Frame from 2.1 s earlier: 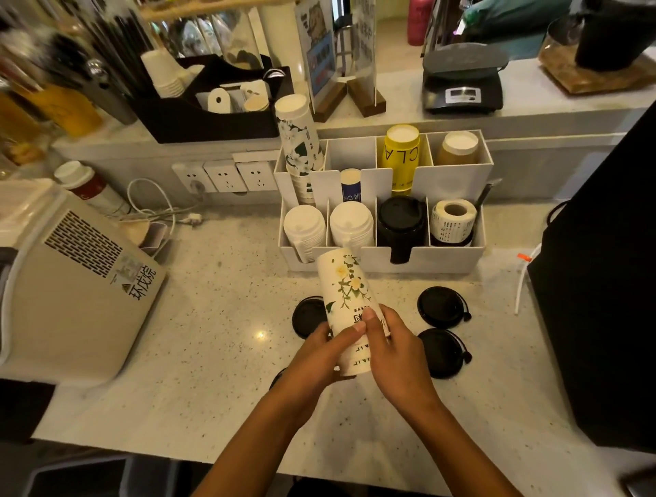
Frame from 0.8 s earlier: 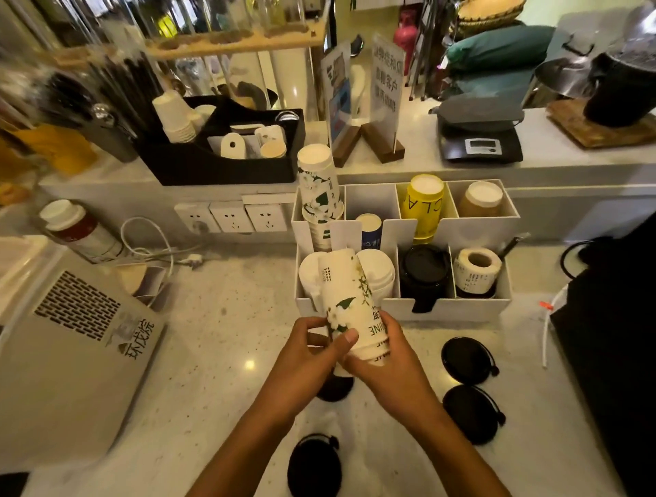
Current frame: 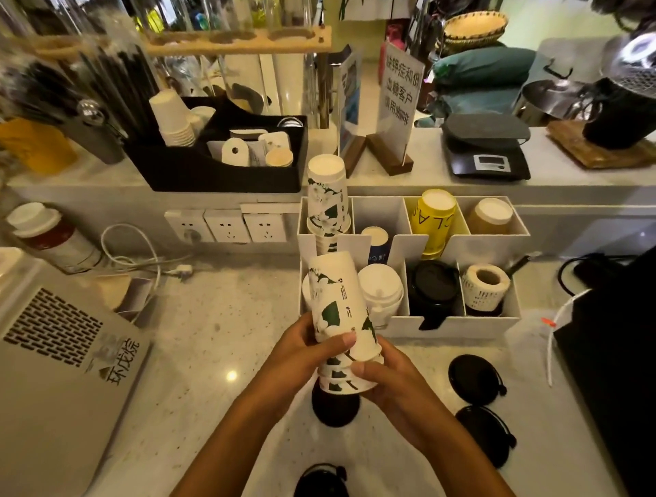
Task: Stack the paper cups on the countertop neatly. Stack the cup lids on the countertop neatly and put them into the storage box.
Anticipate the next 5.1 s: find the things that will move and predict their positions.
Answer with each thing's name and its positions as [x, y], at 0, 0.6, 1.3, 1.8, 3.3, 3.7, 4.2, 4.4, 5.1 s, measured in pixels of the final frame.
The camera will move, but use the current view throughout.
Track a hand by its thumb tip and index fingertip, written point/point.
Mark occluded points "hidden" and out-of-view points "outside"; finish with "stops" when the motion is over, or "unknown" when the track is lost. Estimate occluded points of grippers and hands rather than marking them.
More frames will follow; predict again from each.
stack of white floral paper cups: [342, 321] [305, 185] [315, 147] [317, 175] [327, 191] stops
black plastic cup lid: [335, 404] [335, 404] [335, 404] [335, 404] [335, 404] [335, 404] [335, 404] [337, 397] [311, 440]
left hand: [356, 342]/[344, 313] [322, 216]/[303, 177] [338, 178]/[312, 143] [342, 204]/[318, 166] [349, 298]/[311, 247] [337, 402]/[322, 364] [329, 403]/[321, 408] [348, 422]/[316, 365] [332, 480]/[297, 417]
right hand: [343, 365]/[344, 334] [378, 355]/[418, 350] [374, 359]/[414, 353] [371, 365]/[409, 359] [409, 342]/[430, 331] [434, 388]/[449, 361] [397, 455]/[409, 419] [392, 459]/[403, 423] [396, 454]/[396, 431]

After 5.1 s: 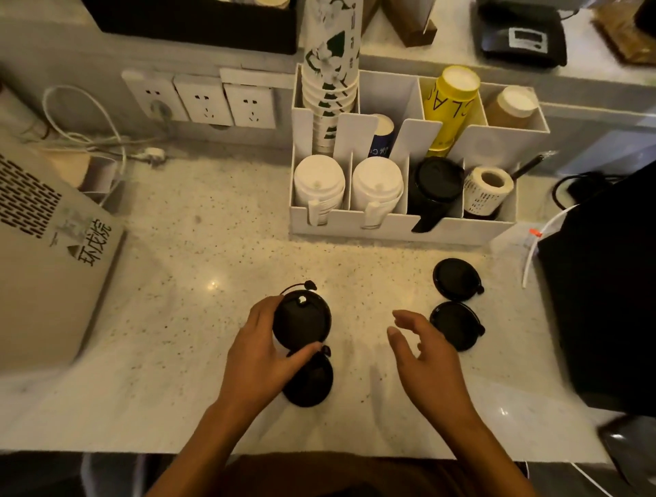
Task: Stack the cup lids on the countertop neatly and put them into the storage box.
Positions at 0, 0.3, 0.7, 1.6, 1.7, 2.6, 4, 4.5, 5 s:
black plastic cup lid: [301, 320] [317, 379] [316, 389] [313, 376] [313, 376] [320, 377] [330, 378] [352, 383] [429, 366]
left hand: [322, 350]/[289, 299] [337, 414]/[302, 353] [333, 420]/[300, 362] [324, 400]/[302, 341] [323, 402]/[302, 342] [324, 388]/[298, 342] [321, 386]/[329, 367] [334, 372]/[342, 361] [419, 385]/[399, 350]
right hand: [385, 331]/[385, 312] [341, 365]/[341, 358] [338, 387]/[338, 382] [332, 373]/[336, 368] [332, 373]/[336, 368] [336, 365]/[328, 360] [356, 366]/[344, 355] [374, 373]/[363, 361] [438, 375]/[435, 363]

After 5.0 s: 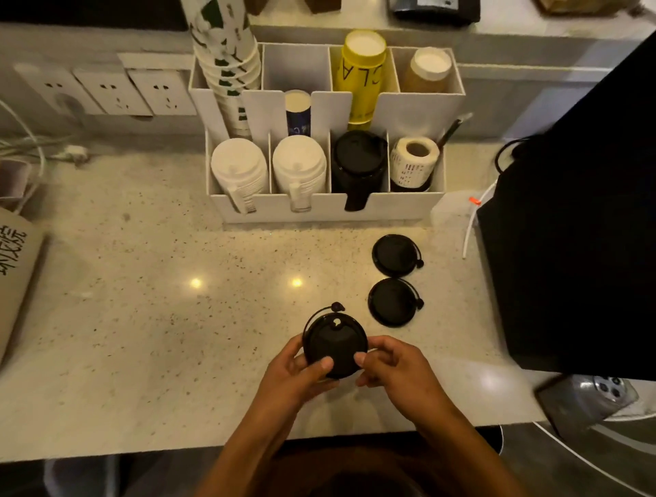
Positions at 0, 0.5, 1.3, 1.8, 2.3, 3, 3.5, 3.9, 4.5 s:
black plastic cup lid: [335, 345] [370, 350] [366, 354] [366, 354] [366, 354] hidden hidden hidden hidden
black plastic cup lid: [393, 302] [393, 302] [395, 302] [400, 331] [394, 387] [367, 363] [366, 363] [370, 364] [378, 360]
left hand: [338, 365]/[324, 332] [357, 372]/[327, 332] [359, 374]/[330, 334] [357, 373]/[322, 331] [374, 385]/[366, 368] [338, 355]/[329, 345] [338, 357]/[325, 346] [339, 358]/[328, 340] [351, 355]/[337, 324]
right hand: [359, 353]/[359, 341] [367, 347]/[368, 320] [379, 314]/[417, 281] [385, 362]/[403, 305] [386, 416]/[389, 351] [356, 382]/[366, 329] [354, 380]/[362, 326] [353, 381]/[364, 325] [358, 352]/[351, 320]

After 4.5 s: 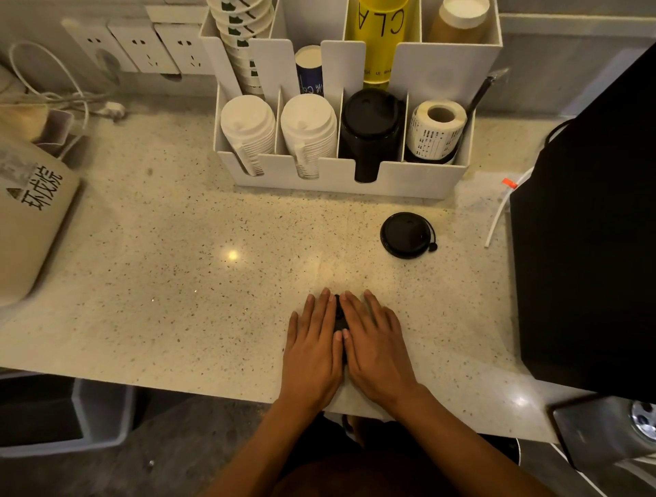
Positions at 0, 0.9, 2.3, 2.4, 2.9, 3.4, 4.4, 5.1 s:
black plastic cup lid: [405, 235] [405, 235] [375, 315] [378, 316] [367, 341] [339, 348] [335, 331] [333, 328]
left hand: [337, 329]/[330, 296] [336, 342]/[319, 306] [336, 341]/[319, 302] [334, 340]/[316, 299] [365, 369]/[365, 344] [320, 339]/[316, 329] [317, 321]/[308, 310] [314, 324]/[307, 305]
right hand: [345, 328]/[346, 295] [348, 328]/[350, 292] [378, 305]/[380, 295] [390, 303]/[380, 308] [391, 322]/[363, 353] [357, 344]/[365, 347] [352, 325]/[359, 315] [352, 312]/[355, 305]

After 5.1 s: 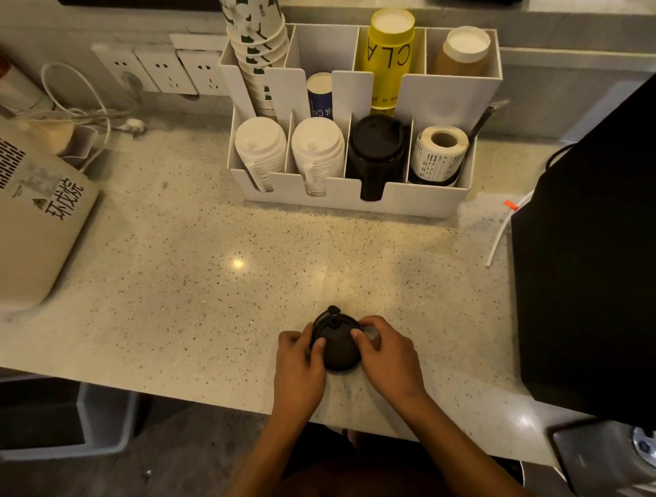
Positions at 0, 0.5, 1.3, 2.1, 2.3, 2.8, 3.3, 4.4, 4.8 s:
black plastic cup lid: [336, 342] [336, 335] [336, 335] [337, 336] [337, 341] [361, 344] [386, 362] [384, 312] [399, 292]
left hand: [317, 338]/[311, 318] [331, 346]/[319, 312] [328, 346]/[321, 314] [329, 343]/[308, 319] [322, 342]/[306, 315] [339, 334]/[339, 314] [356, 334]/[365, 326] [386, 339]/[349, 281] [408, 314]/[383, 255]
right hand: [355, 327]/[358, 321] [350, 342]/[351, 308] [341, 337]/[340, 306] [344, 335]/[363, 310] [337, 334]/[351, 319] [366, 327]/[359, 320] [389, 334]/[376, 322] [377, 326]/[378, 301] [381, 292]/[381, 269]

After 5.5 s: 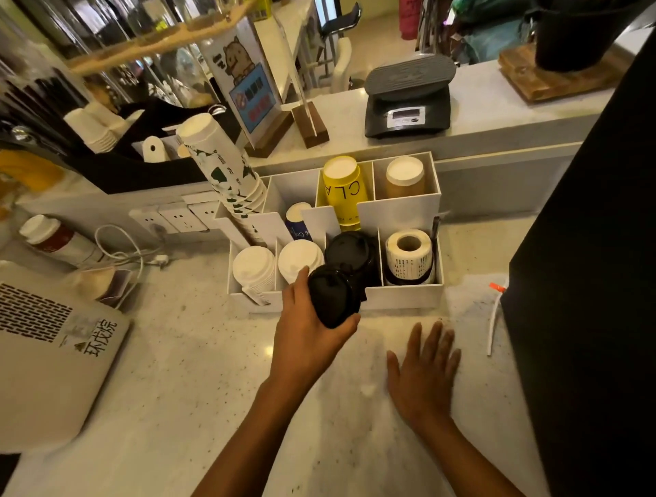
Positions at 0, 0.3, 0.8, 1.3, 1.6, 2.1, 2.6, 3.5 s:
black plastic cup lid: [331, 294] [342, 257] [353, 249] [360, 245] [361, 244] [363, 243] [362, 244] [342, 251]
left hand: [361, 315]/[310, 265] [365, 279]/[325, 233] [366, 271]/[340, 226] [377, 247]/[348, 225] [371, 241]/[347, 230] [372, 240]/[346, 230] [372, 240]/[346, 230] [309, 239]/[294, 205]
right hand: [389, 353]/[422, 327] [390, 357]/[421, 331] [390, 355]/[421, 331] [390, 355]/[421, 331] [390, 356]/[420, 330] [390, 354]/[422, 329] [391, 356]/[420, 330] [360, 288]/[376, 278]

